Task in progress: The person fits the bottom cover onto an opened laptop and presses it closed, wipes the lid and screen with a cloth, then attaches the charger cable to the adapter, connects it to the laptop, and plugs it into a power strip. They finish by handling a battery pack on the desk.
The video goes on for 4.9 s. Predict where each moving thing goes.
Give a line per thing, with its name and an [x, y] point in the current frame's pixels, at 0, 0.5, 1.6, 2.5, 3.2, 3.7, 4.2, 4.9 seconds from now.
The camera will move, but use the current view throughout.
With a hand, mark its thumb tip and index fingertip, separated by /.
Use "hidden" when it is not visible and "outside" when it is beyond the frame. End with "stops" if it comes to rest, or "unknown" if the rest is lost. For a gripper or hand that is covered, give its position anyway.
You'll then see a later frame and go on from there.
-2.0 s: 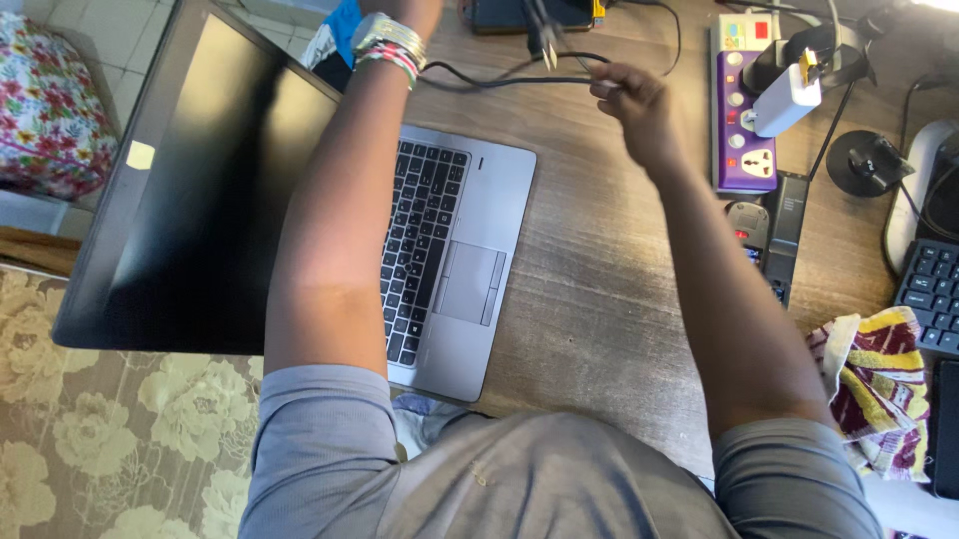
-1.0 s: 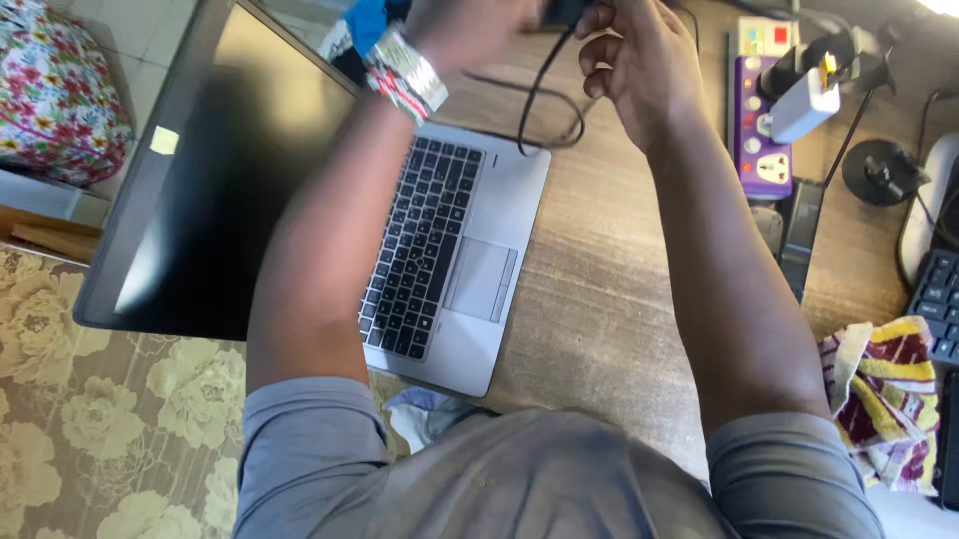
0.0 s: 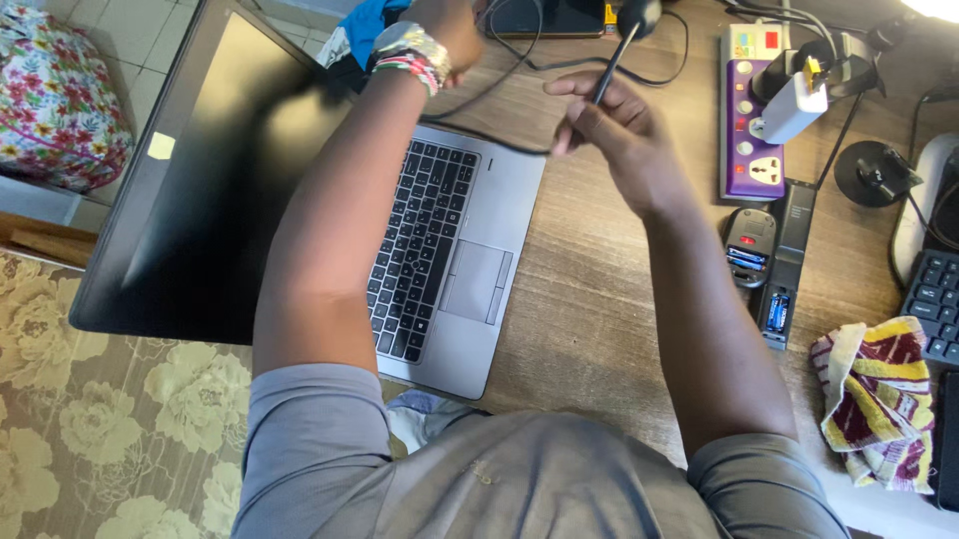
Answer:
black charger cable with plug: [524, 150] [524, 136] [530, 160] [531, 120] [582, 81] [574, 103] [577, 113] [578, 113]
left hand: [472, 40]/[468, 51] outside/[410, 7] [458, 14]/[445, 14] [693, 158]/[708, 153] [740, 200]/[742, 193] [733, 191]/[721, 156] [736, 185]/[726, 143] [731, 188]/[728, 155]
right hand: [581, 100]/[558, 91] [602, 114]/[587, 104] [582, 166]/[570, 159] [691, 222]/[719, 196] [809, 133]/[814, 126] [804, 140]/[816, 119] [792, 153]/[806, 137] [776, 159]/[797, 143]

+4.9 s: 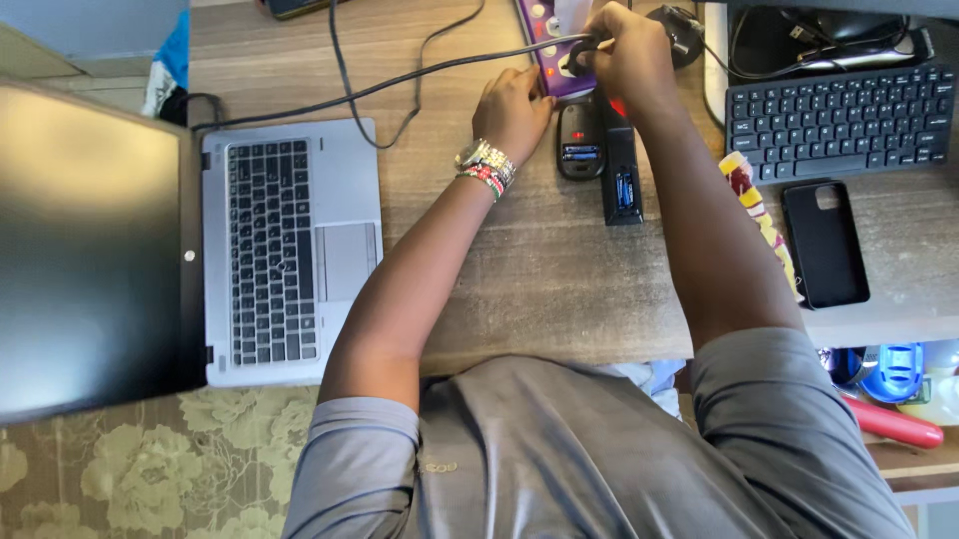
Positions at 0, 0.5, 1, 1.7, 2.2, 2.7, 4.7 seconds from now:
black charger cable with plug: [408, 76] [408, 70] [370, 92] stops
left hand: [553, 97]/[539, 67] [377, 136]/[375, 127] [356, 271]/[337, 250] [212, 411]/[196, 391] [223, 408]/[205, 391] [215, 403]/[196, 384] [208, 382]/[204, 370]
right hand: [578, 56]/[588, 35] [574, 66]/[579, 42] [405, 177]/[388, 169] [250, 368]/[221, 366] [239, 386]/[211, 382] [280, 275]/[261, 272] [224, 180]/[210, 161]

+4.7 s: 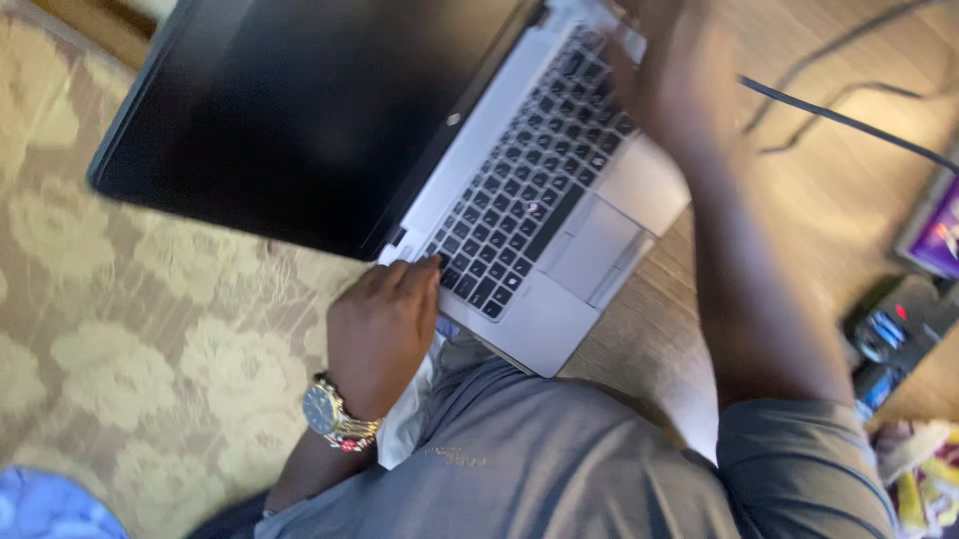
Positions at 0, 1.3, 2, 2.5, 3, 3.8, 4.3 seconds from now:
long black remote with exposed batteries: [907, 344] [907, 344] [907, 344] [907, 344] [907, 344] [949, 358] outside
left hand: [436, 281]/[435, 261] [601, 371]/[608, 326] [639, 378]/[639, 352] outside/[712, 512] [793, 489]/[704, 444] [750, 507]/[785, 460] [748, 507]/[782, 462]
right hand: [609, 72]/[620, 38] [687, 212]/[705, 161] [682, 427]/[665, 394] outside outside/[807, 493] [915, 448]/outside [946, 494]/outside

